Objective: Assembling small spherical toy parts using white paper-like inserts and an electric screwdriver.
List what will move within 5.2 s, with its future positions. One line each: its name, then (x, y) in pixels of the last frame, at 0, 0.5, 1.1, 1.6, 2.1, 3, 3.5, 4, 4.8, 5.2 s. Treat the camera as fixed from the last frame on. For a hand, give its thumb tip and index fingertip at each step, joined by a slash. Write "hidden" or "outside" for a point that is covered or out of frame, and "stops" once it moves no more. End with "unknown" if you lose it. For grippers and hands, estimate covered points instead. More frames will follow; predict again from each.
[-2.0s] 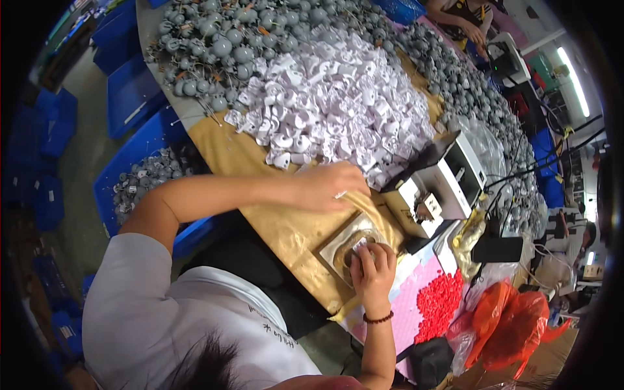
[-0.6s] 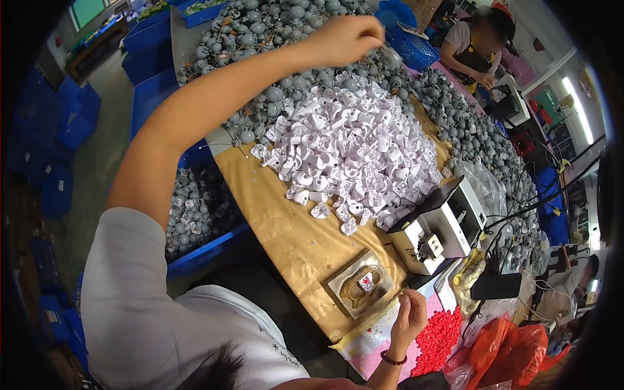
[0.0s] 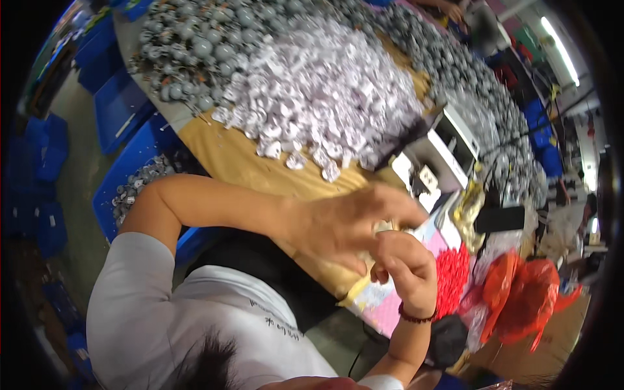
black electric screwdriver: (430, 207) (430, 207) (430, 207) (430, 207) (430, 207) (430, 207) (502, 234) (479, 157) (452, 230) (442, 248)
gray ball toy with string: (334, 125) (329, 232) (344, 220) (373, 252) (373, 230) (368, 223) (368, 223) (368, 223) (365, 227) (364, 227)
left hand: (377, 269)/(409, 255) (336, 245)/(341, 235) (336, 234)/(352, 222) (341, 234)/(356, 226) (339, 233)/(353, 227) (351, 228)/(362, 222) (353, 230)/(361, 222) (355, 231)/(362, 222) stops
right hand: (386, 263)/(379, 237) (367, 241)/(367, 232) (362, 250)/(361, 230) (376, 261)/(385, 248) (374, 238)/(381, 224) (430, 206)/(445, 203) (476, 210)/(503, 207) (450, 148)/(464, 149) (395, 214)/(449, 195) (381, 223)/(438, 206)

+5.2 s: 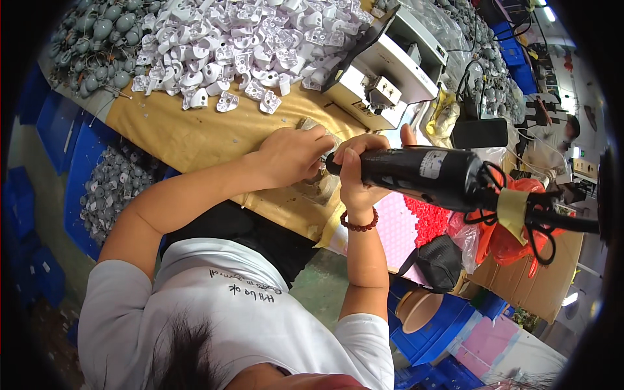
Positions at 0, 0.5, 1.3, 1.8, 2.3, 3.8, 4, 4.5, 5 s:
black electric screwdriver: (419, 174) (421, 165) (397, 130) stops
white plastic insert: hidden hidden hidden hidden (275, 96) (320, 161) stops
left hand: (317, 165)/(325, 150) (315, 163)/(324, 146) (314, 167)/(327, 156) (150, 193)/(156, 178) (268, 119)/(278, 102) (123, 46)/(121, 28) (118, 33)/(115, 11) outside (343, 6)/(359, 32)
right hand: (338, 152)/(407, 124) (353, 146)/(412, 120) (353, 138)/(351, 136) (415, 173)/(410, 168) (421, 171)/(420, 166) (327, 167)/(331, 153) (353, 165)/(364, 149) (369, 170)/(373, 159) (371, 112)/(396, 88)

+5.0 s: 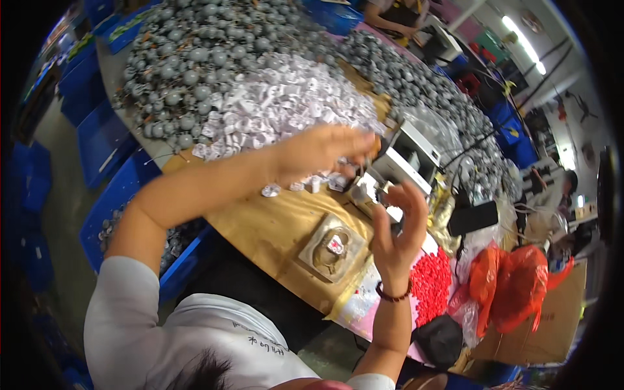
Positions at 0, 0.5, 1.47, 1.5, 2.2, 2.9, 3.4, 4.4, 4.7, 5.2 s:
black electric screwdriver: (397, 222) (397, 222) (397, 222) (397, 222) (397, 222) (397, 222) (397, 222) (456, 234) (441, 174) (422, 227)
gray ball toy with string: (361, 156) (327, 237) (327, 246) (327, 246) (372, 259) (372, 241) (344, 242) stops
left hand: (365, 137)/(373, 153) (332, 260)/(344, 228) (316, 260)/(331, 239) (316, 259)/(332, 240) (322, 254)/(334, 246) (323, 254)/(330, 247) (320, 254)/(329, 247) (332, 249)/(340, 240) stops
right hand: (378, 207)/(394, 190) (364, 239)/(362, 225) (341, 267)/(336, 247) (341, 267)/(336, 247) (365, 264)/(373, 254) (366, 249)/(374, 239) (341, 251)/(347, 234) (438, 216)/(474, 208) (421, 165)/(443, 161) (376, 220)/(419, 199)

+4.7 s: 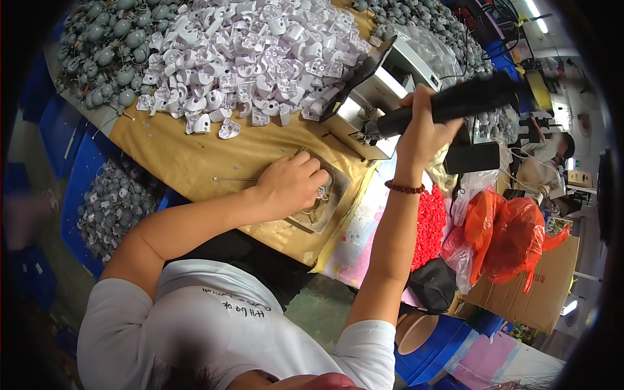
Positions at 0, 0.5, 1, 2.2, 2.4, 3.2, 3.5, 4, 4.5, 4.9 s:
black electric screwdriver: (449, 104) (424, 170) (401, 213) (392, 157) stops
small red plastic piece: hidden hidden hidden hidden hidden hidden hidden (401, 223) (355, 210) (315, 188)
left hand: (310, 195)/(316, 182) (311, 193)/(317, 182) (310, 195)/(320, 182) (310, 195)/(320, 183) (311, 192)/(321, 180) (269, 134)/(285, 128) (277, 131)/(289, 124) (275, 128)/(284, 122) (313, 190)/(317, 178) (306, 194)/(324, 176)
right hand: (421, 90)/(449, 88) (363, 160)/(418, 133) (333, 192)/(392, 167) (335, 185)/(340, 178) (346, 174)/(345, 172) (341, 213)/(342, 204) (397, 223)/(398, 218) (396, 217)/(398, 216) (353, 213)/(356, 210) (320, 196)/(320, 193)

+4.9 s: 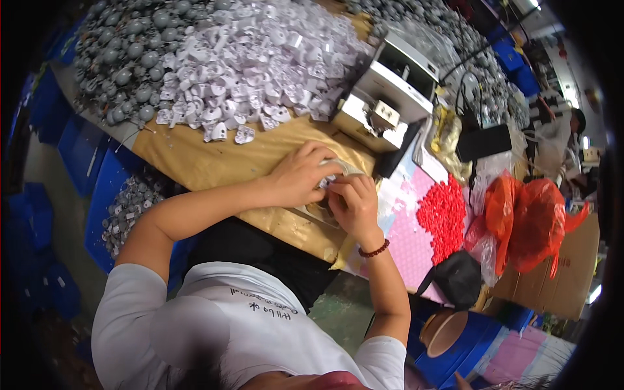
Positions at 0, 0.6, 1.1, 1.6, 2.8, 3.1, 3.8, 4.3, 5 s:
gray ball toy with string: hidden hidden hidden outside (307, 201) (306, 201) (310, 184) (368, 187) (339, 178)
left hand: (323, 193)/(338, 174) (226, 10)/(229, 7) outside outside (313, 212)/(322, 193) (310, 211)/(319, 195) (304, 201)/(319, 185) (314, 201)/(327, 186) (313, 200)/(321, 189)
right hand: (336, 194)/(335, 189) (353, 194)/(355, 181) (391, 180)/(389, 176) (371, 176)/(368, 167) (341, 199)/(338, 187) (336, 199)/(329, 183) (344, 207)/(332, 186) (363, 195)/(369, 180) (334, 185)/(348, 174)

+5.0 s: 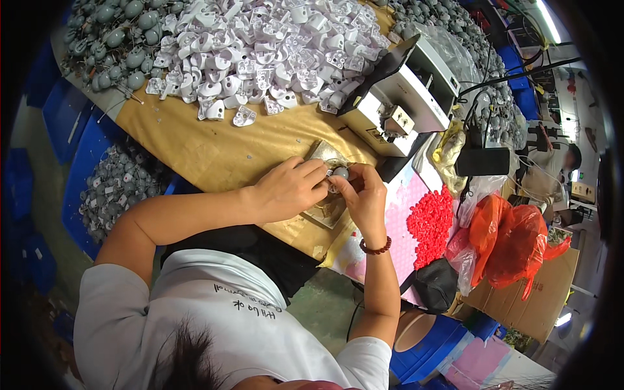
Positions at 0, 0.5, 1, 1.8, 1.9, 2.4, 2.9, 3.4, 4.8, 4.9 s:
black electric screwdriver: (402, 159) (402, 159) (493, 179) (446, 172) (445, 175) (419, 213) (414, 207) (444, 175) (409, 157) (409, 157)
left hand: (309, 195)/(320, 185) (324, 187)/(334, 175) (324, 188)/(333, 177) (325, 187)/(332, 175) (326, 188)/(333, 177) (326, 188)/(336, 176) (327, 188)/(337, 173) (329, 188)/(338, 171) (210, 82)/(229, 72) (228, 61)/(253, 51)
right hand: (333, 181)/(349, 171) (407, 161)/(424, 155) (468, 158)/(498, 152) (391, 158)/(441, 133) (388, 161)/(440, 137) (351, 186)/(413, 165) (349, 186)/(401, 162) (437, 184)/(442, 178) (422, 210)/(426, 201) (422, 211)/(426, 201)

